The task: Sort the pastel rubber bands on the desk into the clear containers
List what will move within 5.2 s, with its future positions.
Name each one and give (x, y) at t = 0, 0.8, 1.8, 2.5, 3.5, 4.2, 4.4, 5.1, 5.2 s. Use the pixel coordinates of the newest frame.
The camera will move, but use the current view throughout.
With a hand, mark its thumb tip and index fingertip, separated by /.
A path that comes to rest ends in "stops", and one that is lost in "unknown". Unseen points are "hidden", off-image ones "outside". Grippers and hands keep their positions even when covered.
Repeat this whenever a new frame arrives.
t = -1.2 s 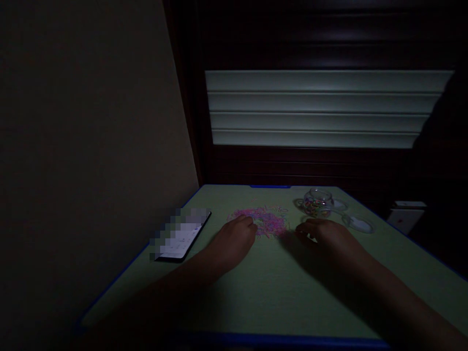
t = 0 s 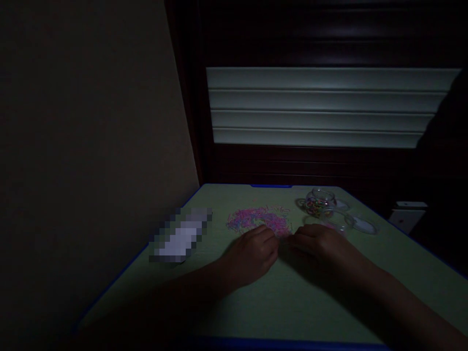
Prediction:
left hand: (277, 248)/(277, 252) (279, 250)/(277, 254) (277, 250)/(275, 255) (277, 251)/(275, 256) (277, 251)/(275, 256) (266, 236)/(266, 240) (252, 231)/(253, 236) (247, 236)/(242, 238) (247, 237)/(242, 237)
right hand: (296, 248)/(293, 252) (300, 246)/(294, 252) (315, 228)/(314, 233) (347, 214)/(343, 217) (339, 214)/(337, 219) (303, 242)/(301, 249) stops

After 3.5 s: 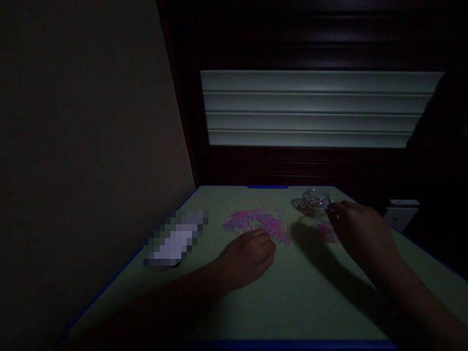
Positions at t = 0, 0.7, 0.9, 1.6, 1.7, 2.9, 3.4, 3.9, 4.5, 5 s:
left hand: (273, 252)/(271, 257) (262, 237)/(262, 241) (247, 232)/(249, 237) (243, 238)/(238, 240) (243, 239)/(238, 239) (246, 229)/(244, 239) (250, 230)/(251, 238) (260, 238)/(263, 241) (270, 244)/(272, 246) (273, 246)/(274, 249)
right hand: (333, 214)/(332, 218) (299, 242)/(296, 249) (298, 243)/(295, 249) (298, 243)/(295, 249) (299, 243)/(295, 249) (298, 244)/(296, 251) (296, 243)/(295, 250) (296, 242)/(295, 248) (288, 248)/(285, 248) (290, 248)/(286, 251)

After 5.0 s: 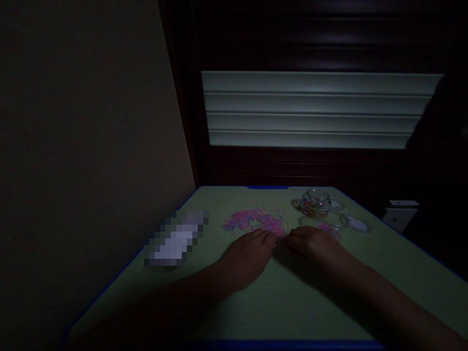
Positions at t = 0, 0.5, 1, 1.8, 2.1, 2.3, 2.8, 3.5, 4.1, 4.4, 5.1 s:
left hand: (273, 247)/(275, 249) (274, 249)/(275, 250) (273, 248)/(273, 252) (274, 248)/(272, 253) (273, 248)/(272, 253) (273, 248)/(272, 253) (270, 246)/(269, 251) (245, 229)/(246, 235) (245, 231)/(246, 235) (244, 231)/(246, 233) (244, 229)/(249, 232)
right hand: (290, 249)/(286, 252) (296, 244)/(291, 250) (320, 221)/(313, 218) (348, 218)/(341, 221) (339, 217)/(335, 220) (319, 220)/(314, 219) (298, 242)/(296, 248) stops

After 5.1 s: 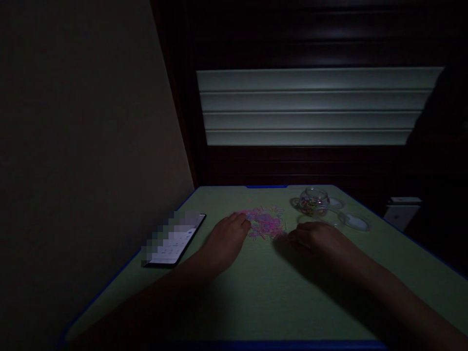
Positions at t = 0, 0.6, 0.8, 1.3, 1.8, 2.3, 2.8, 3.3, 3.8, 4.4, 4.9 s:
left hand: (241, 229)/(247, 232) (261, 241)/(261, 244) (267, 249)/(265, 252) (271, 253)/(269, 257) (272, 253)/(269, 257) (272, 254)/(269, 257) (271, 253)/(267, 257) (270, 253)/(267, 257) (270, 253)/(267, 257) (270, 253)/(267, 257) (260, 244)/(260, 247)
right hand: (292, 242)/(293, 248) (293, 241)/(294, 248) (293, 240)/(293, 248) (288, 247)/(283, 246) (287, 250)/(288, 256) (289, 249)/(288, 257) (306, 223)/(300, 224) (343, 214)/(342, 223) (338, 215)/(341, 223) (327, 215)/(326, 218) (293, 244)/(292, 251)

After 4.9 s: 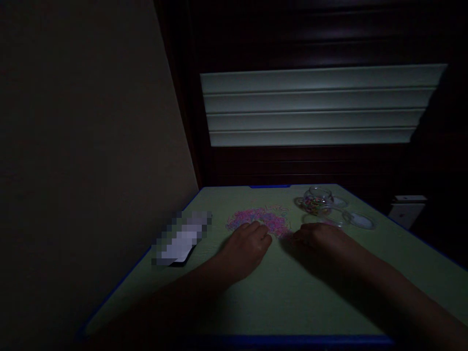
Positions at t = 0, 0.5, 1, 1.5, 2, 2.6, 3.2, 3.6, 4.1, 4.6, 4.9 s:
pale blue rubber band: hidden hidden hidden hidden hidden hidden hidden (280, 237) (284, 237) (290, 232) (306, 223)
left hand: (265, 243)/(265, 246) (251, 238)/(256, 237) (251, 239)/(256, 239) (251, 238)/(258, 238) (252, 239)/(258, 239) (254, 237)/(259, 240) (270, 241)/(273, 240) (276, 249)/(280, 246) (276, 251)/(279, 249) (274, 249)/(277, 248) (273, 249)/(275, 248)
right hand: (298, 242)/(297, 249) (299, 240)/(300, 250) (300, 241)/(299, 250) (301, 241)/(301, 249) (298, 241)/(300, 249) (298, 242)/(299, 248) (298, 240)/(297, 245) (294, 244)/(286, 242) (295, 243)/(292, 249) (300, 237)/(297, 242) (319, 219)/(313, 218)

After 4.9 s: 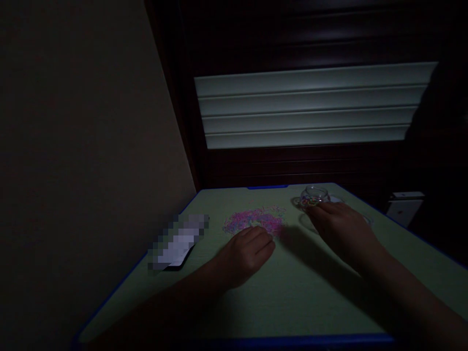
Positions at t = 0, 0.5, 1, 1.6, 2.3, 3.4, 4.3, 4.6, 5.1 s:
pale blue rubber band: (303, 223) (333, 205) (331, 207) hidden hidden hidden hidden hidden hidden
left hand: (270, 250)/(273, 249) (270, 250)/(272, 249) (270, 250)/(273, 249) (262, 241)/(262, 244) (254, 239)/(254, 243) (253, 239)/(258, 240) (268, 246)/(268, 247) stops
right hand: (315, 218)/(310, 217) (348, 213)/(342, 218) (348, 215)/(341, 220) (304, 226)/(300, 231) (306, 228)/(305, 235) (306, 229)/(303, 236) (288, 243)/(284, 244) (285, 246)/(284, 249) (290, 244)/(288, 251)

